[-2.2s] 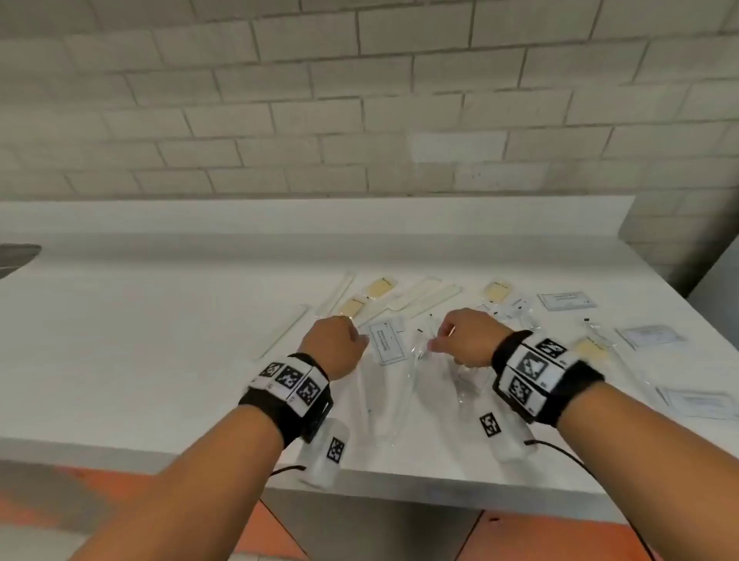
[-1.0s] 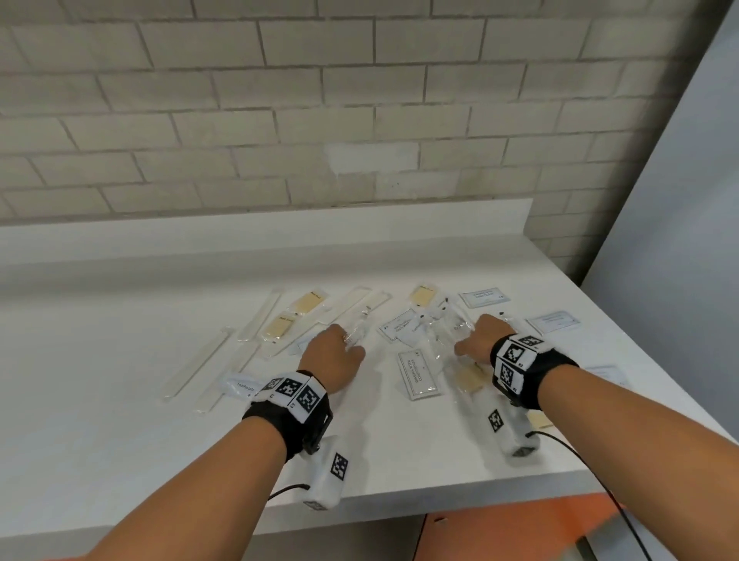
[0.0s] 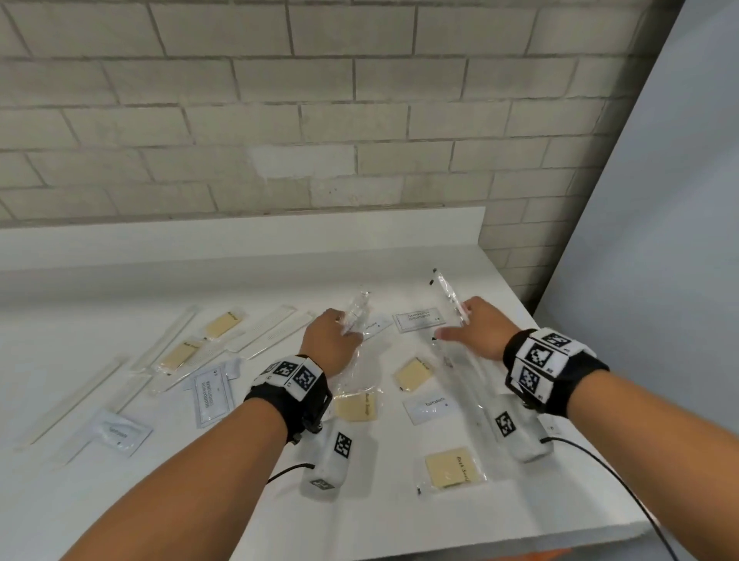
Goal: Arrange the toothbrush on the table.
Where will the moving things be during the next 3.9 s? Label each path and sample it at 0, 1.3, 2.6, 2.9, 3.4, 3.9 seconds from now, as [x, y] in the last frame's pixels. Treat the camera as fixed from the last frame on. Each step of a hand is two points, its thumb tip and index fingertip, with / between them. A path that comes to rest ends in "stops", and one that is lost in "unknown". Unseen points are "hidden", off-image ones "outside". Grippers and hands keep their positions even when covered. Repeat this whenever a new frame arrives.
wrapped white toothbrush: [352, 324] [232, 331] [84, 281] [81, 286] [71, 283] [78, 296]
wrapped white toothbrush: hidden [254, 328] [112, 285] [113, 290] stops
wrapped white toothbrush: hidden [273, 363] [121, 294] [121, 294] [121, 294] [122, 302]
wrapped white toothbrush: [457, 310] [295, 292] [144, 293] [144, 293] [144, 293] hidden
wrapped white toothbrush: hidden [273, 256] [90, 251] [101, 258] [67, 240] [67, 240]
wrapped white toothbrush: [464, 376] [303, 254] [163, 256] [185, 279] [195, 280] [165, 261]
left hand: [357, 333]/[350, 334] [260, 314]/[261, 312] [118, 263]/[91, 277] [114, 270]/[98, 283] [105, 262]/[94, 267] [91, 288]/[98, 284]
right hand: [438, 328]/[459, 318] [287, 274]/[296, 269] [163, 263]/[185, 273] [180, 276]/[213, 269] [198, 274]/[219, 271] [115, 274]/[130, 266]

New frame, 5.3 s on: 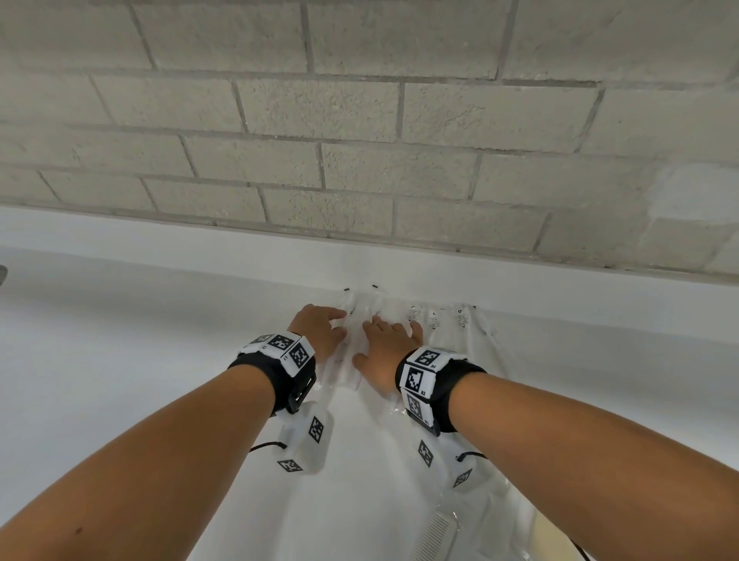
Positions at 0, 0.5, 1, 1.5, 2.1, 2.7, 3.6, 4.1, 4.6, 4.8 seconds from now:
wrapped white toothbrush: [359, 330] [366, 324] [388, 326] stops
wrapped white toothbrush: hidden [406, 373] [406, 342] [399, 345] [399, 345] [393, 340] [395, 337] [396, 337] [401, 329] [403, 325]
wrapped white toothbrush: hidden hidden [436, 345] [429, 354] [433, 350] [429, 348] [429, 350] [429, 350] [457, 335] [457, 335]
wrapped white toothbrush: [434, 324] [434, 324] [434, 324] [434, 324] [434, 324] [434, 324] [434, 324] [434, 324] [471, 344] [487, 352]
wrapped white toothbrush: [473, 333] [473, 333] [473, 333] [473, 333] [473, 333] [473, 333] [473, 333] [473, 333] [494, 347] [503, 353]
left hand: [343, 327]/[342, 311] [371, 311]/[364, 313] [415, 347]/[394, 338] [387, 333]/[383, 348] [396, 355]/[406, 334] [387, 349]/[395, 326] [385, 348]/[395, 324] [390, 344]/[395, 324] [416, 330]/[415, 316] [471, 351]/[473, 339]
right hand: [356, 352]/[366, 319] [407, 336]/[421, 325] [432, 357]/[444, 358] [426, 350]/[427, 360] [424, 369]/[434, 367] [413, 366]/[427, 355] [419, 368]/[426, 350] [415, 369]/[428, 354] [451, 337]/[452, 323] [497, 365]/[512, 351]

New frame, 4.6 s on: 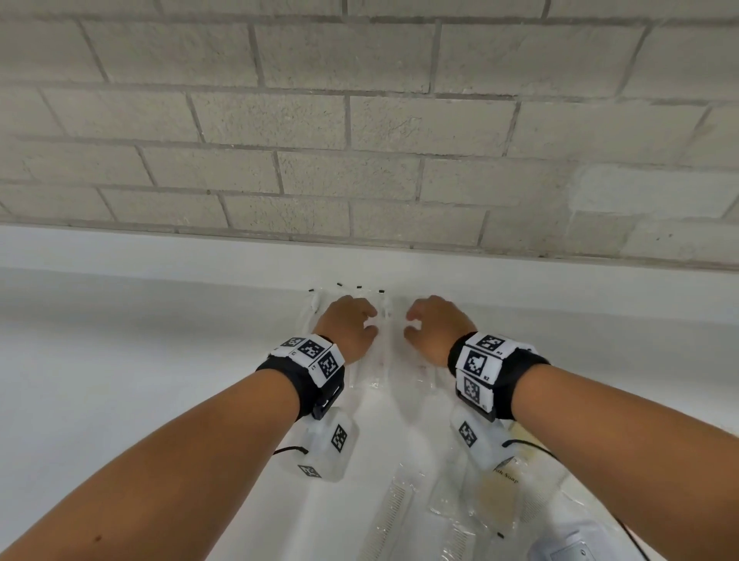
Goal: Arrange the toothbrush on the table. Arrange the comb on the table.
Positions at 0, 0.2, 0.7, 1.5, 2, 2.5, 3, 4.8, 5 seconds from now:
left hand: [374, 322]/[374, 309] [423, 337]/[427, 327] [437, 356]/[421, 328] [417, 343]/[409, 336] [414, 335]/[412, 324] [416, 338]/[413, 325] [418, 337]/[413, 325] outside/[369, 554] [394, 555]/outside
right hand: [405, 326]/[407, 313] [448, 348]/[462, 336] [455, 359]/[463, 354] [449, 353]/[449, 329] [454, 351]/[452, 333] [454, 355]/[454, 335] [454, 353]/[455, 335] [445, 479]/[462, 424] [440, 498]/[464, 441]

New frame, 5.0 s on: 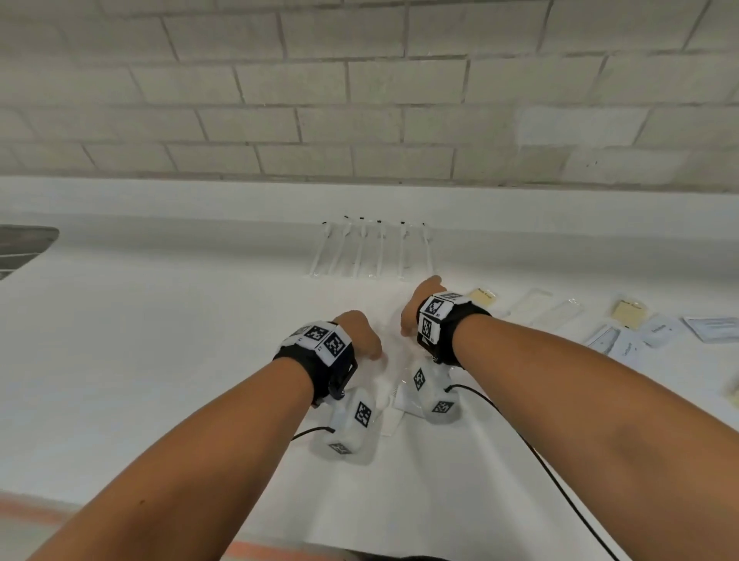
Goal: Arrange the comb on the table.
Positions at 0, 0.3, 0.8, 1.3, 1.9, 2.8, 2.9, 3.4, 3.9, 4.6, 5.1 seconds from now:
wrapped white comb: [369, 368] [379, 385] [406, 404] [439, 394] [491, 298] [522, 254] [526, 249] [542, 226] [495, 305] [541, 276] outside
wrapped white comb: hidden hidden hidden hidden hidden hidden hidden hidden hidden [550, 281] outside
wrapped white comb: hidden [402, 326] [452, 288] [509, 327] [593, 313] [598, 274] [598, 269] [601, 248] [534, 274] [604, 280] outside
wrapped white comb: [560, 315] [560, 315] [560, 315] [560, 315] [560, 315] [573, 290] [575, 288] [607, 276] [534, 285] [601, 292] outside
left hand: [379, 354]/[365, 351] [389, 340]/[373, 333] [440, 394]/[413, 377] [456, 389]/[435, 373] [498, 265]/[490, 284] [529, 301]/[529, 304] [534, 296]/[527, 304] [544, 227]/[544, 232] [503, 319]/[481, 313] [542, 284]/[536, 282] outside
right hand: [410, 326]/[430, 300] [405, 320]/[415, 321] [440, 286]/[450, 287] [504, 324]/[512, 327] [578, 314]/[587, 316] [560, 302]/[557, 299] [564, 296]/[573, 294] [589, 259]/[596, 244] [512, 287]/[530, 277] [597, 276]/[611, 285] outside

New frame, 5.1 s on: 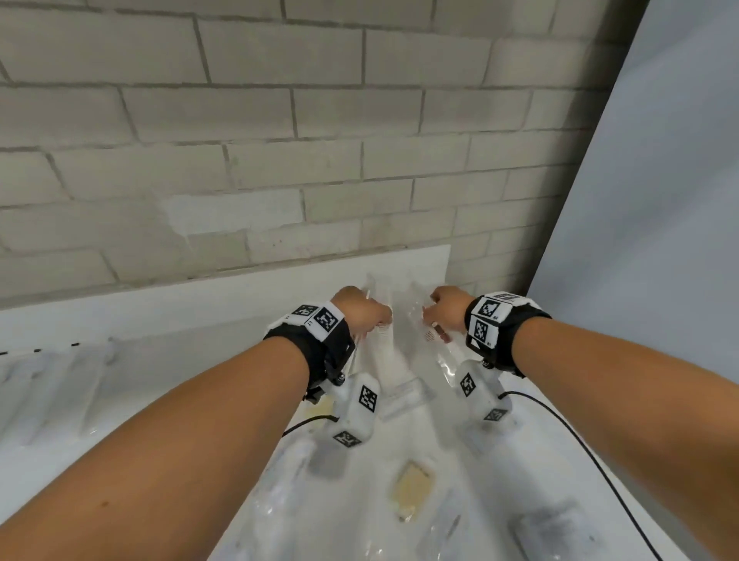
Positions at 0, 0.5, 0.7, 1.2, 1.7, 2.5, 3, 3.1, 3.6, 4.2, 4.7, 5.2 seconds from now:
wrapped white comb: [367, 318] [411, 305] [400, 306] [365, 313] [362, 311] [362, 311] [362, 311] [362, 311] [362, 311] [362, 311] [362, 311] hidden
wrapped white comb: [383, 330] [420, 310] [410, 310] [387, 326] [384, 318] [381, 305] [381, 305] [381, 305] [381, 305] [381, 305] [381, 305] hidden
wrapped white comb: [433, 330] [442, 304] [443, 309] [459, 313] [461, 313] [465, 312] [463, 313] [463, 314] [464, 313] [461, 311] [462, 312] hidden
wrapped white comb: [421, 330] [432, 318] [431, 319] [439, 325] [444, 318] [444, 319] [440, 320] [440, 320] [439, 320] [429, 310] stops
wrapped white comb: hidden [424, 317] [421, 315] [421, 315] [425, 322] [424, 324] [423, 321] [424, 321] [424, 321] [423, 319] [423, 317] [408, 320]
left hand: [388, 322]/[374, 322] [424, 292]/[419, 304] [425, 283]/[400, 297] [383, 300]/[353, 293] [431, 312]/[432, 304] [443, 317]/[432, 309] [444, 315]/[431, 303] [445, 315]/[431, 304] [443, 314]/[429, 306] [442, 316]/[430, 305] [441, 312]/[429, 300] [403, 326]/[395, 315]
right hand: [427, 323]/[428, 318] [433, 295]/[433, 300] [435, 295]/[439, 285] [455, 305]/[446, 299] [446, 314]/[433, 303] [460, 305]/[445, 295] [462, 316]/[454, 313] [461, 316]/[455, 313] [468, 315]/[465, 317] [467, 314]/[457, 306] [465, 311]/[458, 303] [418, 332]/[403, 317]

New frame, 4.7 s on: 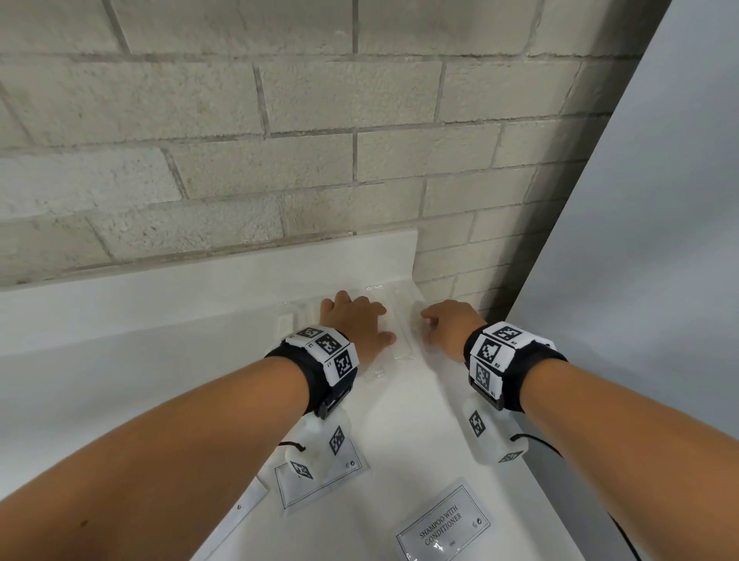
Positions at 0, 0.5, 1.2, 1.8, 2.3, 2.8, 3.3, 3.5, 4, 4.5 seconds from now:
wrapped white comb: [285, 327] hidden hidden hidden hidden [249, 366] [242, 365] [245, 364] [246, 362] [258, 360]
wrapped white comb: [308, 316] hidden hidden hidden [291, 341] [278, 356] [265, 357] [271, 352] [275, 352] [284, 349]
wrapped white comb: [425, 327] hidden hidden hidden hidden [398, 317] stops
wrapped white comb: [373, 333] [349, 340] [357, 335] [356, 335] [341, 337] [336, 313] stops
left hand: [396, 328]/[385, 307] [340, 349]/[335, 330] [353, 344]/[339, 322] [349, 345]/[336, 322] [294, 313]/[305, 304] [285, 383]/[274, 350] [269, 382]/[263, 343] [270, 380]/[260, 342] [270, 379]/[263, 342] [279, 376]/[270, 340]
right hand: [431, 325]/[425, 310] [359, 360]/[345, 333] [363, 351]/[350, 326] [365, 350]/[350, 326] [351, 337]/[335, 319] [286, 382]/[293, 366] [285, 372]/[291, 361] [297, 356]/[299, 358] [284, 375]/[291, 351] [296, 370]/[295, 348]

